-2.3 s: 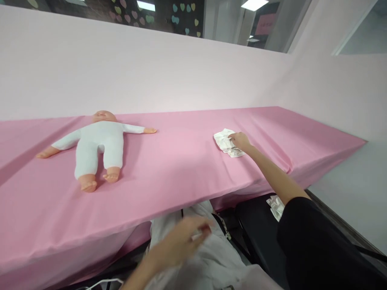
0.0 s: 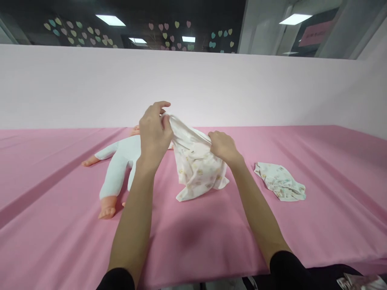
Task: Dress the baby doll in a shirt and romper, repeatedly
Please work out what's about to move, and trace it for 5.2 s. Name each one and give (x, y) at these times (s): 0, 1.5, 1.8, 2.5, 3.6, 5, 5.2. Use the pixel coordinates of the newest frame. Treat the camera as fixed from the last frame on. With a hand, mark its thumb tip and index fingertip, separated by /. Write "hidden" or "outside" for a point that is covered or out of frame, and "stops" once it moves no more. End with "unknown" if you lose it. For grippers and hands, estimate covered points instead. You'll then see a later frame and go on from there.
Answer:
baby doll with white cloth body: (128, 153) (128, 153) (128, 153) (128, 153) (134, 150) (204, 159) (201, 161)
white printed baby shirt: (198, 163) (185, 211) (203, 218) (198, 167) (170, 168) stops
right hand: (217, 144)/(210, 142) (295, 134)/(296, 147) (251, 140)/(254, 146) (225, 147)/(220, 149) unknown

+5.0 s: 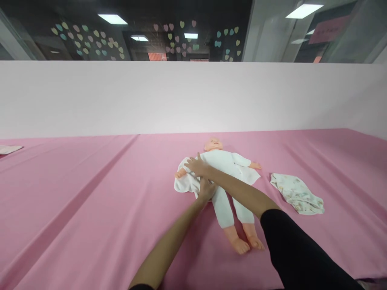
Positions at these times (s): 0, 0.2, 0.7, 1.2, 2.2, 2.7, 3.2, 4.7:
white printed baby shirt: (192, 182) (192, 182) (200, 178) (195, 179) (199, 176) (198, 176) (200, 170) (213, 165)
left hand: (219, 180)/(212, 170) (222, 180)/(207, 167) (196, 163)/(185, 159) (186, 159)/(186, 162) (195, 157)/(192, 160) (203, 154)/(199, 157) (213, 154)/(209, 156) (242, 162)/(243, 157)
right hand: (195, 171)/(185, 167) (193, 160)/(190, 153) (201, 150)/(204, 146) (197, 161)/(193, 158) (216, 154)/(211, 154) (232, 150)/(229, 155) (227, 151)/(223, 153) (235, 160)/(234, 162)

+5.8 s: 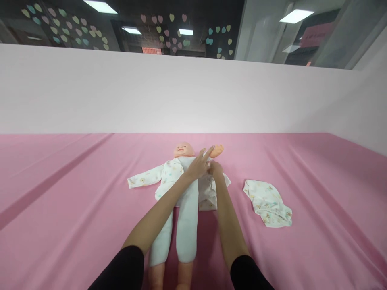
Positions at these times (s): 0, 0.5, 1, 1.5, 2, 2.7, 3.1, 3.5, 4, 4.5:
baby doll with white cloth body: (183, 184) (178, 186) (178, 187) (177, 186) (176, 185) (175, 190) stops
white printed baby shirt: (175, 173) (174, 173) (173, 174) (171, 175) (171, 174) (181, 171) (180, 178) (174, 177) (169, 178) (172, 180)
left hand: (207, 161)/(212, 147) (201, 167)/(209, 158) (206, 167)/(210, 157) (206, 169)/(209, 159) (207, 166)/(203, 163) unknown
right hand: (210, 169)/(210, 165) (227, 158)/(229, 144) (223, 157)/(219, 153) (219, 156)/(214, 152) (216, 156)/(211, 152) (196, 171)/(191, 166) (193, 174)/(194, 174) (181, 168)/(184, 172) (177, 176)/(174, 170) (212, 167)/(215, 161)

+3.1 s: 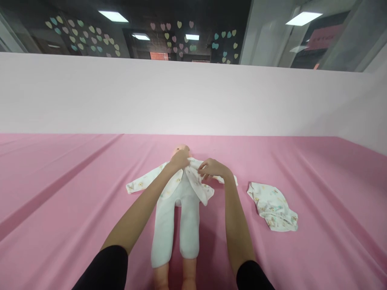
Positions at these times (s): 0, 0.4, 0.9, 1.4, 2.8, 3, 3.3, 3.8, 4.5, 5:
baby doll with white cloth body: (180, 190) (180, 190) (180, 190) (180, 190) (184, 181) (184, 183) (179, 214) stops
white printed baby shirt: (186, 177) (181, 176) (176, 177) stops
white printed romper pants: (273, 207) (273, 207) (273, 207) (273, 207) (272, 207) (269, 223) outside (213, 284) outside hidden
left hand: (186, 162)/(189, 151) (183, 165)/(179, 162) (176, 162)/(179, 150) (146, 166)/(146, 157) (186, 184)/(179, 171) (187, 206)/(187, 182) outside/(224, 230) (184, 271)/(181, 233) (209, 235)/(200, 208) unknown
right hand: (198, 174)/(200, 174) (187, 168)/(190, 172) (183, 175)/(181, 169) (217, 168)/(220, 162) (258, 200)/(262, 190) (271, 235)/(270, 223) (232, 263)/(222, 248) (238, 239)/(234, 217) (261, 199)/(247, 200) unknown

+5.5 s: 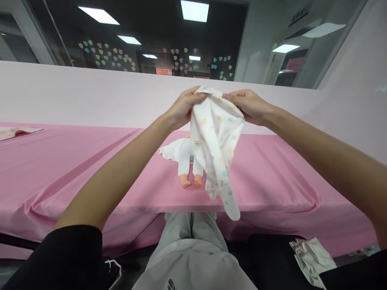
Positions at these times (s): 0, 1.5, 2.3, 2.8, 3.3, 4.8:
white printed romper pants: (216, 143) (220, 172) (222, 175) (217, 175) (198, 173) (202, 173)
left hand: (207, 97)/(209, 98) (207, 151)/(211, 153) (218, 163)/(218, 163) (212, 167)/(211, 167) (191, 156)/(199, 159) (188, 154)/(193, 153)
right hand: (221, 98)/(226, 109) (225, 163)/(221, 159) (227, 165)/(222, 164) (214, 161)/(210, 156) (196, 152)/(193, 153) (194, 169)/(190, 156)

